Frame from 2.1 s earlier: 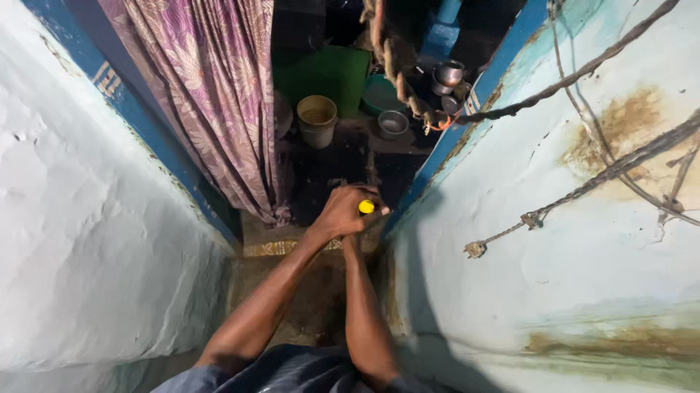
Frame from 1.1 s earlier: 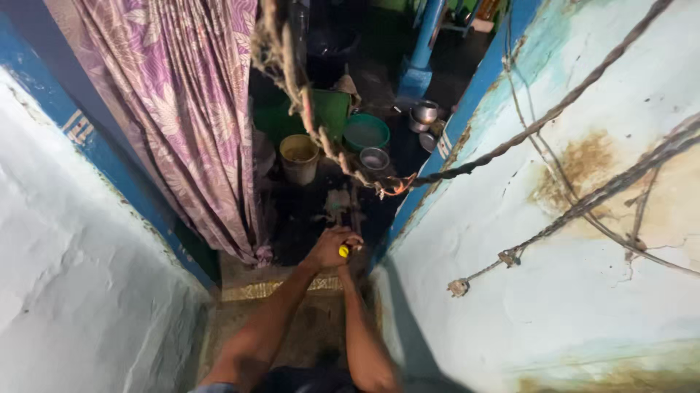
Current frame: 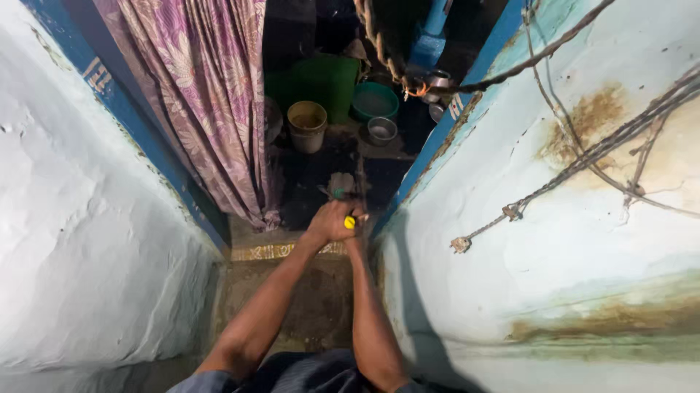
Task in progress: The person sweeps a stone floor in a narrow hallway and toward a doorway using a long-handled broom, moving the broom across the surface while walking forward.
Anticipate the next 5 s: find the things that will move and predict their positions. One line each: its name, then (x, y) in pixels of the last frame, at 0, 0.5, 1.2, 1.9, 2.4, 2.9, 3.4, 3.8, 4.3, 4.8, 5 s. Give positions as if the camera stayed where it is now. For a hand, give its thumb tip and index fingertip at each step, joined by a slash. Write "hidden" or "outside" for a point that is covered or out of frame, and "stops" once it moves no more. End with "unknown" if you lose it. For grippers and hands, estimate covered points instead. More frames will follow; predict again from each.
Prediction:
long-handled mop with yellow tip and green head socket: (346, 207) (360, 212) (353, 186) (365, 185) (335, 174) (352, 190) (350, 187) (321, 179) (315, 188) (358, 190) (361, 186)
left hand: (360, 224)/(356, 213) (390, 211)/(386, 203) (372, 185)/(379, 175) (394, 174)/(386, 165) (383, 181)/(376, 173) (406, 183)/(402, 176) (386, 177)/(383, 170) (338, 161)/(334, 155) (370, 178)/(352, 175) (411, 180)/(409, 172) (394, 176)/(398, 169)
right hand: (376, 207)/(361, 207) (389, 202)/(378, 203) (359, 189)/(366, 184) (390, 178)/(383, 170) (373, 175)/(365, 168) (383, 177)/(375, 169) (378, 174)/(369, 167) (326, 170)/(318, 162) (360, 176)/(351, 171) (399, 172)/(390, 165) (394, 171)/(385, 165)

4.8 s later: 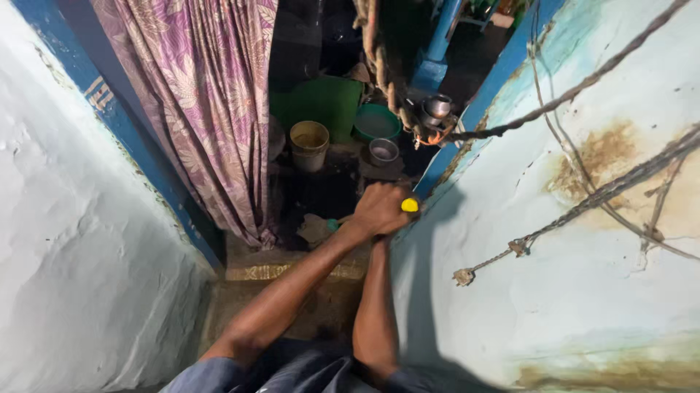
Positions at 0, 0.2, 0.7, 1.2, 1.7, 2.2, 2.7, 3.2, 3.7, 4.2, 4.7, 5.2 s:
long-handled mop with yellow tip and green head socket: (359, 217) (362, 213) (318, 203) (316, 220) (310, 252) (285, 326) outside outside outside outside outside outside
left hand: (414, 212)/(412, 203) (397, 207)/(401, 199) (335, 189)/(334, 179) (343, 206)/(334, 189) (344, 242)/(340, 234) (322, 381)/(322, 357) outside outside outside outside unknown
right hand: (401, 199)/(393, 192) (396, 198)/(387, 192) (327, 192)/(315, 186) (343, 199)/(331, 195) (355, 236)/(339, 229) (334, 347)/(323, 335) outside outside outside outside outside outside

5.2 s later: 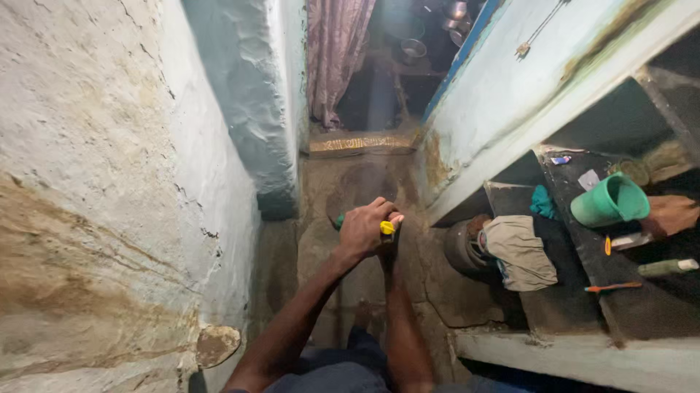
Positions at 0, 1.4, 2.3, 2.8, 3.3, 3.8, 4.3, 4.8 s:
long-handled mop with yellow tip and green head socket: (361, 225) (391, 244) (455, 223) (475, 220) (439, 219) (420, 214) (384, 202) (377, 189)
left hand: (403, 217)/(395, 215) (444, 213)/(434, 204) (533, 205)/(527, 193) (574, 206)/(572, 195) (493, 187)/(493, 179) (412, 194)/(413, 164) (395, 205)/(393, 188) (378, 188)/(378, 185)
right hand: (398, 218)/(381, 216) (429, 200)/(417, 197) (501, 193)/(487, 191) (547, 190)/(535, 184) (484, 186)/(470, 180) (453, 173)/(450, 181) (377, 158)/(392, 163) (376, 142)/(374, 154)

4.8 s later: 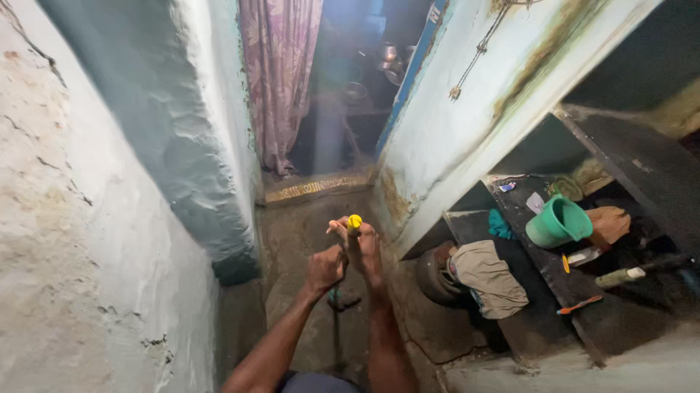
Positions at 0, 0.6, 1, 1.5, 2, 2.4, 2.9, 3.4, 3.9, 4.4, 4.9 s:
long-handled mop with yellow tip and green head socket: (343, 264) (383, 243) (436, 258) (449, 259) (416, 226) (384, 249) (462, 254) (443, 273) (381, 258) (359, 254) (420, 262)
left hand: (344, 258)/(344, 254) (387, 248)/(383, 236) (447, 260)/(443, 252) (442, 260)/(436, 255) (406, 214)/(400, 215) (392, 241)/(383, 227) (462, 255)/(452, 240) (433, 258)/(428, 238) (381, 237)/(377, 235) (364, 243)/(366, 237) (427, 257)/(422, 250)
right hand: (335, 221)/(335, 231) (428, 222)/(416, 232) (486, 228)/(481, 238) (445, 230)/(450, 234) (442, 196)/(436, 200) (423, 205)/(423, 204) (489, 216)/(501, 214) (449, 218)/(447, 213) (400, 230)/(400, 223) (392, 221)/(402, 226) (476, 223)/(483, 232)

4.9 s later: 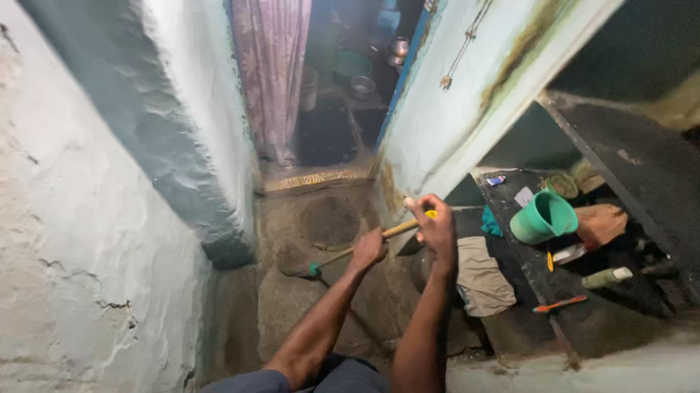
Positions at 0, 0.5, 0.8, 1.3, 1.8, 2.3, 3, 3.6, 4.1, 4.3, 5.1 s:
long-handled mop with yellow tip and green head socket: (367, 242) (416, 253) (393, 261) (358, 248) (320, 228) (358, 234) (407, 257) (324, 231) (330, 236) (371, 246) (465, 299)
left hand: (385, 241)/(381, 234) (421, 259)/(419, 241) (402, 262)/(400, 243) (364, 243)/(359, 239) (329, 222)/(327, 214) (373, 232)/(377, 224) (417, 263)/(413, 256) (331, 228)/(322, 230) (338, 238)/(335, 231) (382, 248)/(375, 243) (459, 309)/(453, 302)
right hand: (408, 200)/(417, 210) (450, 202)/(455, 208) (403, 197)/(412, 204) (354, 191)/(364, 195) (349, 184)/(361, 189) (439, 196)/(439, 199) (463, 215)/(468, 218) (345, 178)/(352, 184) (393, 193)/(400, 198) (448, 210)/(454, 212) (535, 266)/(540, 270)

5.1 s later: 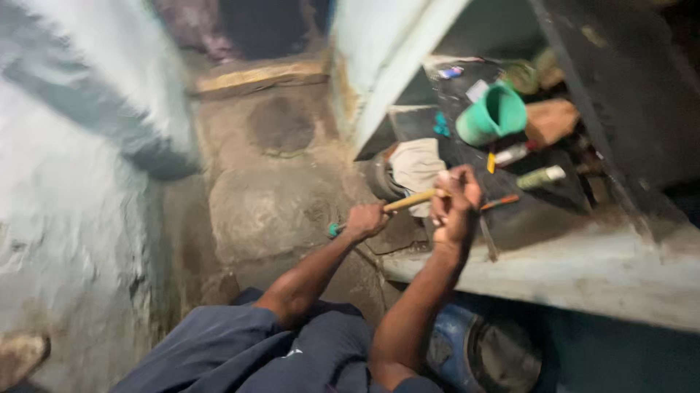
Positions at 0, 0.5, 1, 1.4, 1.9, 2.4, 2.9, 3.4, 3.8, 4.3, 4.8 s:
long-handled mop with yellow tip and green head socket: (385, 209) (267, 225) (256, 260) (342, 298) (347, 358) (276, 318) (272, 244) (392, 269) (429, 306) (415, 259) (358, 271)
left hand: (388, 216)/(384, 209) (284, 214)/(273, 216) (267, 248)/(264, 244) (355, 287)/(354, 280) (363, 333)/(358, 320) (290, 275)/(289, 268) (315, 258)/(294, 237) (406, 267)/(407, 255) (417, 289)/(412, 273) (402, 235)/(398, 220) (373, 263)/(371, 249)
right hand: (447, 175)/(454, 179) (265, 196)/(275, 192) (318, 244)/(330, 250) (457, 340)/(461, 353) outside outside (318, 272)/(329, 278) (457, 277)/(464, 287) (486, 355)/(497, 354) (501, 361)/(505, 358) (408, 286)/(408, 287)

